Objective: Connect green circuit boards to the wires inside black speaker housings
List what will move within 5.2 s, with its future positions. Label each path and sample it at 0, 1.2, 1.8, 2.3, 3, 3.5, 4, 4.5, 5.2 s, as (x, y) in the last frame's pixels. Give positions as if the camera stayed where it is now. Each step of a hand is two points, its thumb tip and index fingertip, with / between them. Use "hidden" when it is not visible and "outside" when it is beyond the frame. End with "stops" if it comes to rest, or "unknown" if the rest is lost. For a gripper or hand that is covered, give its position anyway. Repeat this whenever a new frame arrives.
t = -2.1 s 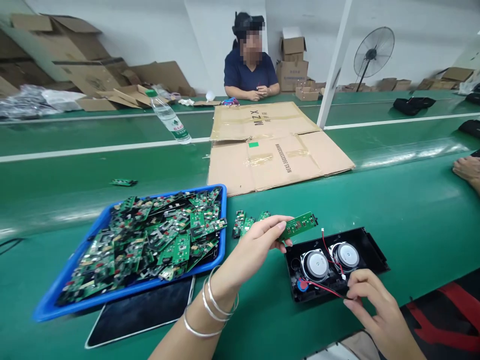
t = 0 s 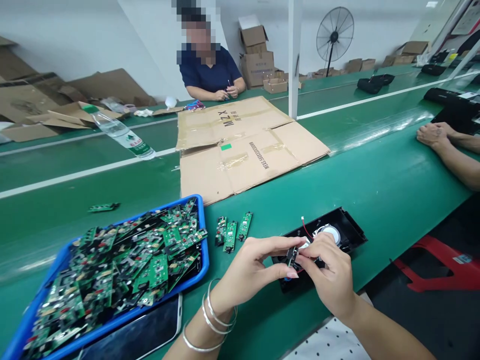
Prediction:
green circuit board: (293, 257) (288, 265) (291, 259) (287, 248) (284, 237) (298, 242) (297, 244) (292, 246) (294, 248)
left hand: (298, 279)/(304, 242) (293, 290)/(300, 252) (298, 284)/(305, 239) unknown
right hand: (301, 251)/(302, 262) (301, 262)/(302, 277) (303, 256)/(298, 264) (322, 247)/(314, 252) (314, 243)/(310, 244) (311, 244)/(309, 251) (307, 248)/(308, 254) (302, 248)/(299, 247) (316, 249)/(307, 248)

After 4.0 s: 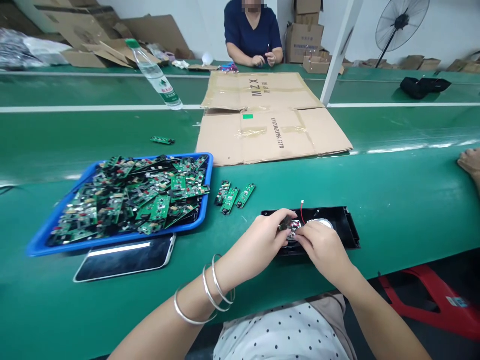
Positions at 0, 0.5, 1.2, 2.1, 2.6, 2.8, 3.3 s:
left hand: (289, 230)/(300, 221) (286, 229)/(295, 227) (289, 233)/(290, 226) (288, 231)/(289, 222) (288, 231)/(292, 227) stops
right hand: (297, 233)/(296, 239) (292, 232)/(289, 230) (306, 237)/(297, 233) (301, 231)/(297, 235) (299, 228)/(300, 235) (299, 228)/(299, 236) (298, 231)/(301, 219)

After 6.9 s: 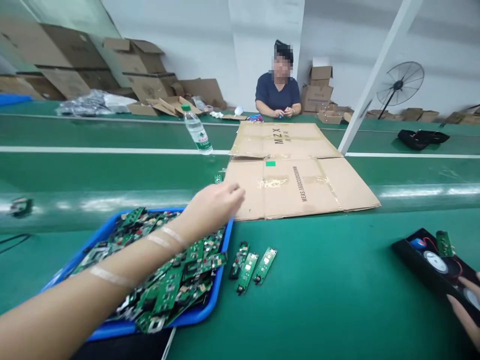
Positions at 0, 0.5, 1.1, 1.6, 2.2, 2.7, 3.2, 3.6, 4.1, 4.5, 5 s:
green circuit board: (220, 177) (240, 195) (273, 224) (309, 267) (317, 275) (320, 283) (316, 295) (316, 298) (315, 299) (323, 281) (333, 275)

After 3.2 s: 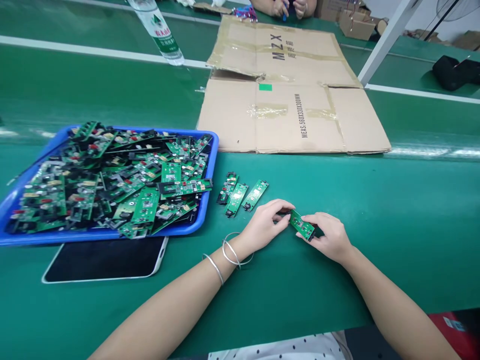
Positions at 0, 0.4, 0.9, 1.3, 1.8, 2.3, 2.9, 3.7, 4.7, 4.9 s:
green circuit board: (301, 225) (301, 227) (299, 227) (309, 215) (320, 211) (325, 204) (319, 211) stops
right hand: (299, 233)/(300, 223) (299, 233)/(299, 226) (298, 234)/(299, 227) (312, 220)/(314, 215) (315, 211)/(316, 207) (321, 205)/(320, 201) (316, 208)/(318, 213) stops

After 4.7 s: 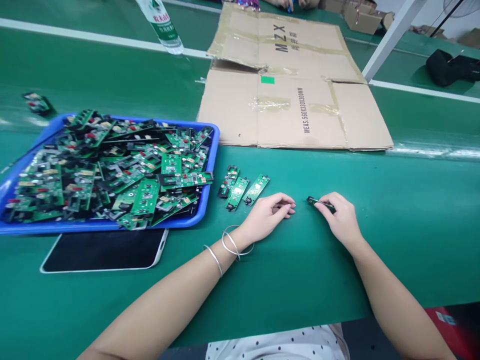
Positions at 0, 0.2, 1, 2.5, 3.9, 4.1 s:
green circuit board: (321, 204) (322, 204) (325, 201) (324, 202) (328, 199) (308, 218)
left hand: (293, 207)/(295, 207) (293, 207)/(296, 207) (293, 207)/(295, 207) (292, 206)/(296, 207) (287, 200)/(289, 200) (279, 192)/(280, 191)
right hand: (317, 202)/(319, 207) (318, 202)/(320, 207) (322, 199)/(323, 204) (320, 200)/(321, 205) (323, 201)/(324, 201) (305, 220)/(301, 213)

